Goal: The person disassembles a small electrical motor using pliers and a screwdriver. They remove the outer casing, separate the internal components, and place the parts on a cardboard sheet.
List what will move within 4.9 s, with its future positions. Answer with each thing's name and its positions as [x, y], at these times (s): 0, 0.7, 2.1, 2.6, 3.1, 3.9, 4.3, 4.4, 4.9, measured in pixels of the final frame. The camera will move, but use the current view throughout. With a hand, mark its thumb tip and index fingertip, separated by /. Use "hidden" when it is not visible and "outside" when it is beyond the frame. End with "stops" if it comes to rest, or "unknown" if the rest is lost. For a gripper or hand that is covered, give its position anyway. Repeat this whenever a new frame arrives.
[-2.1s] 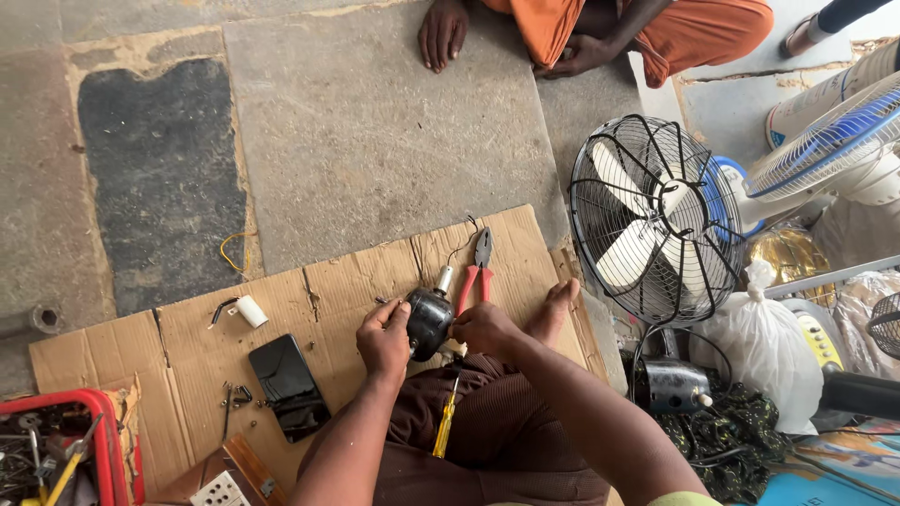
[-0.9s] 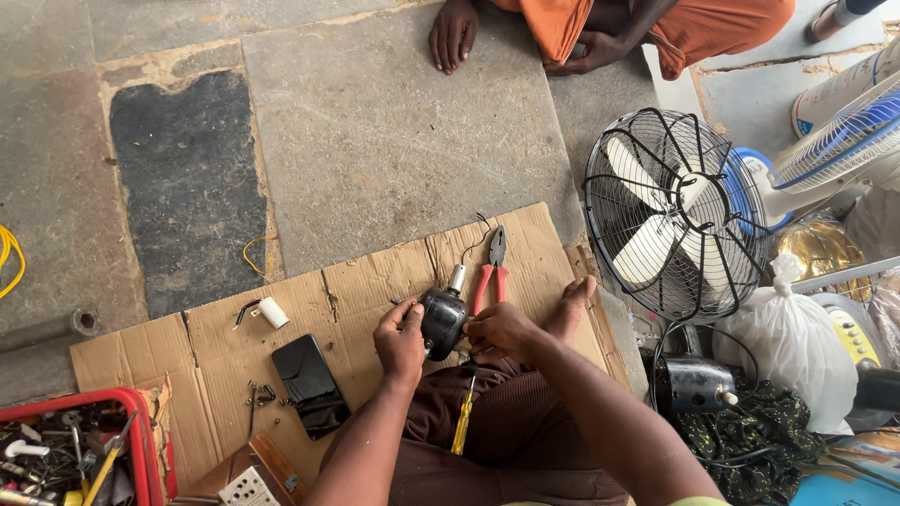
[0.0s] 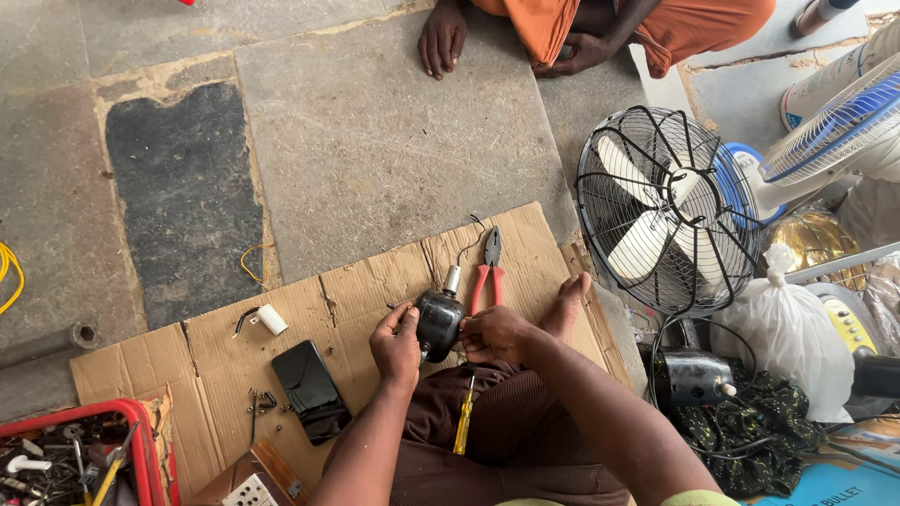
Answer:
red-handled pliers: [489, 268] [489, 268] [489, 268] [489, 268] [489, 268] [489, 268] [489, 268] [493, 268] [558, 253]
left hand: [414, 303]/[411, 295] [413, 303]/[410, 296] [415, 302]/[412, 295] [450, 351]/[453, 346] [317, 416]/[305, 404] [261, 405]/[253, 398] [249, 408]/[236, 404] [265, 391]/[256, 388] [467, 359]/[444, 370]
right hand: [453, 319]/[452, 334] [459, 321]/[456, 319] [459, 327]/[462, 321] [462, 362]/[468, 355] [500, 301]/[505, 297] [520, 292]/[528, 282] [496, 296]/[518, 280] [502, 297]/[519, 282] [571, 260]/[559, 246]

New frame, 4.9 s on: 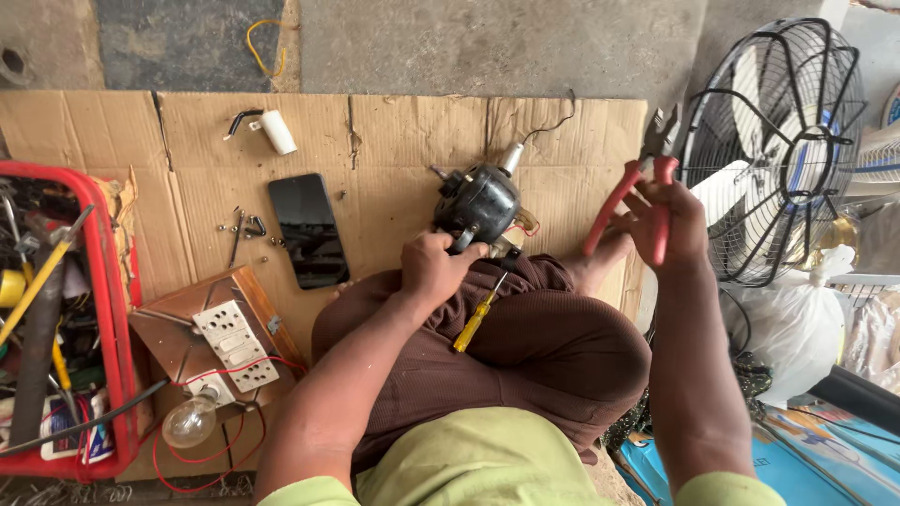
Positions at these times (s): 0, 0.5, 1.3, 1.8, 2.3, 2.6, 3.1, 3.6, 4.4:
black motor housing: [478, 204] [480, 202] [449, 187] [457, 187] [454, 185] [457, 184] [452, 182] [456, 181] [448, 183]
red-handled pliers: [647, 176] [613, 231] [557, 259] [524, 251] [515, 252] [509, 251] [509, 248] [518, 238] [586, 224]
left hand: [487, 250]/[457, 252] [464, 216]/[451, 233] [472, 219]/[459, 205] [481, 228]/[469, 199] [483, 227]/[470, 195] [479, 215]/[462, 190] [477, 214]/[461, 191] [478, 210]/[462, 188] [418, 167]/[373, 160]
right hand: [650, 187]/[637, 164] [601, 241]/[605, 217] [542, 286]/[544, 232] [508, 274]/[511, 234] [498, 275]/[507, 230] [495, 273]/[511, 222] [500, 276]/[517, 217] [501, 277]/[516, 214] [574, 238]/[573, 203]

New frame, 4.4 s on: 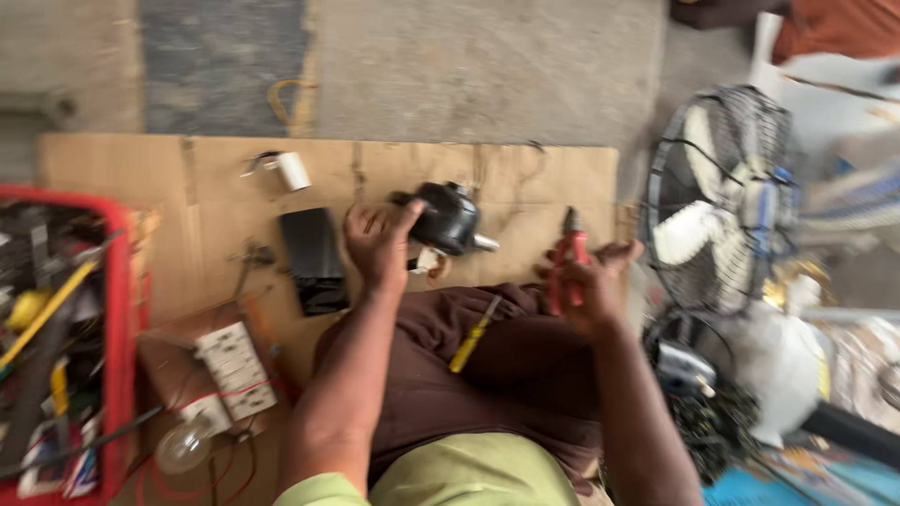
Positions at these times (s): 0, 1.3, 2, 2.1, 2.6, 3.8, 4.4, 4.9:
black motor housing: [443, 218] [448, 204] [438, 199] [438, 199] [438, 199] [458, 209] [426, 196] [434, 200]
red-handled pliers: [570, 254] [545, 208] stops
long thin metal bolt: hidden [493, 228] [447, 278] [400, 290] hidden [243, 266] stops
left hand: [415, 203]/[374, 199] [453, 252]/[440, 174] [427, 277]/[427, 262] [377, 280]/[381, 270] [234, 256]/[220, 264] [464, 180]/[446, 158] [397, 177]/[369, 178] [450, 188]/[414, 164]
right hand: [560, 269]/[557, 238] [516, 225]/[509, 240] [475, 271]/[465, 284] [466, 277]/[454, 285] [511, 213]/[515, 208] [490, 230]/[498, 202] [465, 191]/[471, 176] [459, 227]/[466, 217]

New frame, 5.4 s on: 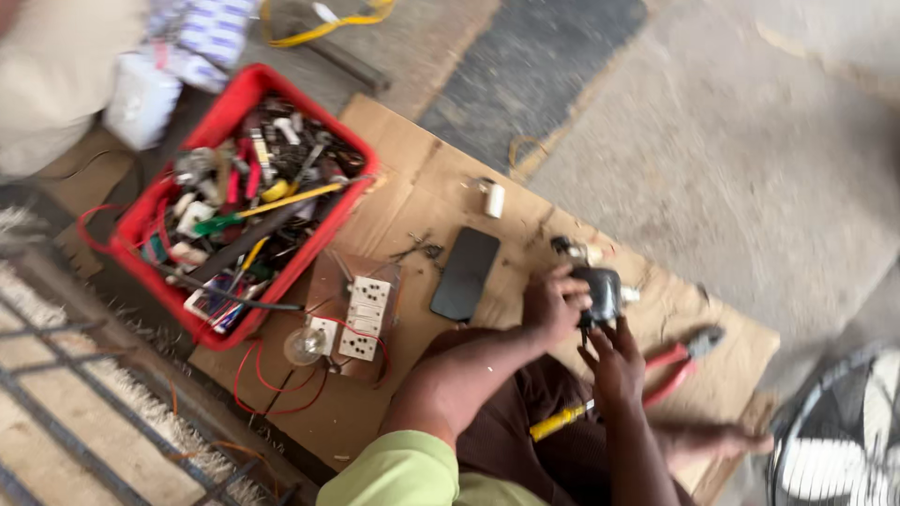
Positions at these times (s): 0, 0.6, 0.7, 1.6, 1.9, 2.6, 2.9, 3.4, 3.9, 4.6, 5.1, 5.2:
black motor housing: [595, 297] [592, 302] [593, 301] [589, 293] [633, 303] [584, 274] [612, 305] [597, 319] [585, 295] [602, 310] [606, 298] [607, 299]
red-handled pliers: [681, 356] [681, 356] [681, 356] [681, 356] [681, 356] [681, 356] [681, 356] [700, 374] [696, 347] stops
small yellow screwdriver: [560, 419] [560, 419] [560, 419] [560, 419] [560, 419] [560, 419] [560, 419] [560, 419] [560, 419] [592, 414] stops
left hand: [594, 296]/[593, 280] [571, 311]/[572, 286] [569, 313]/[570, 289] [576, 307]/[559, 297] [657, 277]/[634, 286] [558, 224]/[561, 230] [625, 306]/[630, 310] [596, 309]/[603, 333] [545, 252]/[555, 267] [548, 286]/[539, 290] [563, 276]/[567, 291] [578, 288]/[574, 305]
right hand: [596, 332]/[616, 312] [610, 346]/[610, 336] [619, 355]/[623, 346] [626, 367]/[670, 370] [627, 368]/[666, 371] [627, 373]/[676, 371] [632, 376]/[672, 372] [670, 379]/[673, 379] [648, 381]/[651, 385] [556, 451]/[575, 440] [581, 428]/[573, 396] [585, 422]/[578, 398]

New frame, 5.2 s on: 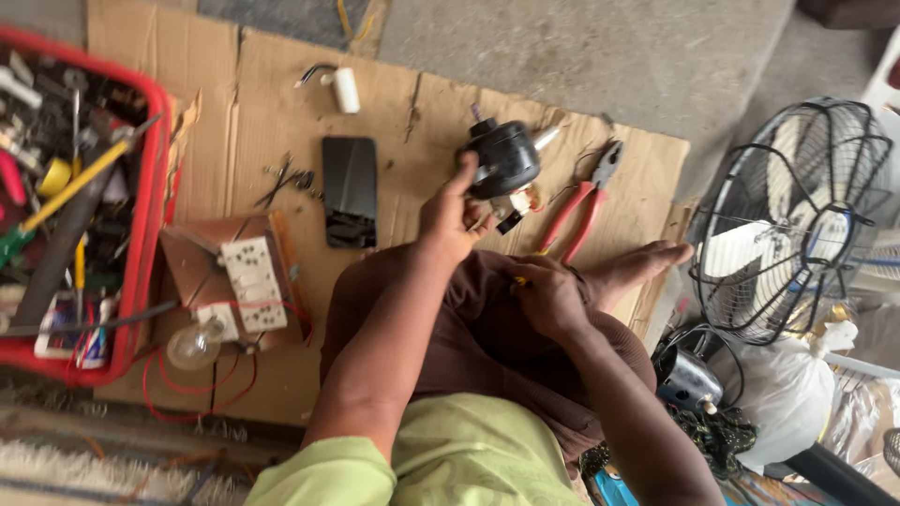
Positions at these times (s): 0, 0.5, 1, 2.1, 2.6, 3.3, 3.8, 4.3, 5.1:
black motor housing: [502, 157] [514, 156] [516, 158] [515, 158] [515, 160] [509, 159] [511, 160] [537, 155] [595, 195]
motor end cap with rotor: hidden hidden hidden hidden hidden [487, 185] [458, 200] [395, 189] [411, 118]
small yellow screwdriver: [522, 280] [642, 221] [572, 197] [575, 193] [568, 186] [554, 232] stops
left hand: [472, 155]/[477, 174] [517, 146]/[485, 140] [518, 145]/[490, 148] [525, 173]/[493, 146] [513, 202]/[479, 138] [521, 208]/[477, 156] [486, 230]/[429, 172] [418, 228]/[376, 156] [437, 120]/[379, 112]
right hand: [520, 284]/[508, 264] [664, 233]/[674, 213] [584, 204]/[594, 189] [573, 190]/[588, 183] [576, 182]/[586, 169] [549, 188]/[582, 160] [524, 175]/[550, 142] [547, 186]/[563, 145] [624, 240]/[607, 201]

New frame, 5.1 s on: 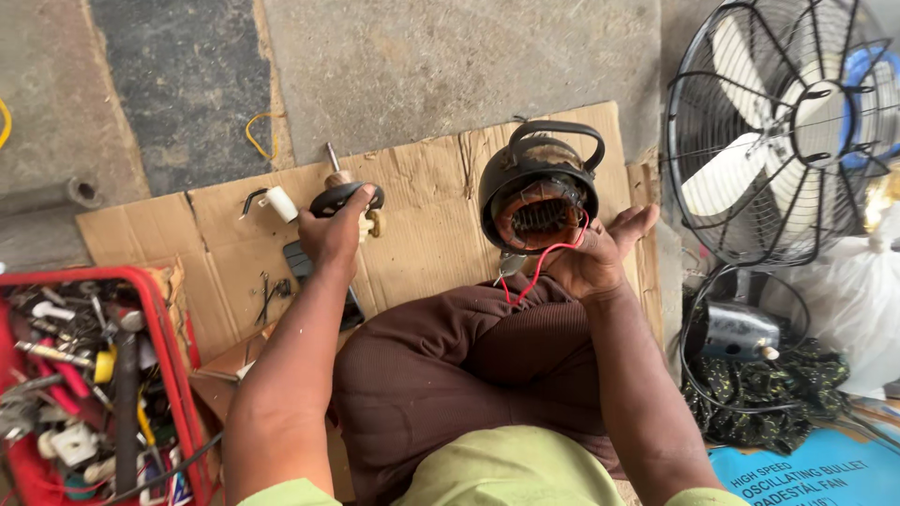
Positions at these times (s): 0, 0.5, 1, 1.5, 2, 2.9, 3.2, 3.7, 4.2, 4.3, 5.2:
black motor housing: [537, 194] [518, 195] [464, 259] [474, 225] [465, 243] [453, 286] [470, 275] [500, 286] [459, 253] [457, 264] [447, 289]
small yellow screwdriver: [504, 250] [504, 250] [504, 250] [504, 250] [504, 250] [504, 250] hidden hidden hidden hidden [523, 249]
left hand: [370, 189]/[325, 201] [342, 202]/[281, 206] [381, 246]/[460, 222] [499, 267]/[440, 195] [491, 294]/[434, 219] [411, 274]/[447, 249] [454, 263]/[478, 255] [462, 221]/[491, 217] [439, 223]/[466, 205] [440, 242]/[466, 225] [411, 298]/[449, 267]
right hand: [581, 227]/[555, 192] [560, 228]/[528, 199] [500, 266]/[474, 219] [512, 208]/[473, 178] [481, 199]/[445, 185] [527, 169]/[524, 159] [324, 195]/[318, 184] [302, 214]/[298, 207] [293, 179]/[289, 182] [327, 131]/[327, 131] [524, 221]/[548, 196]

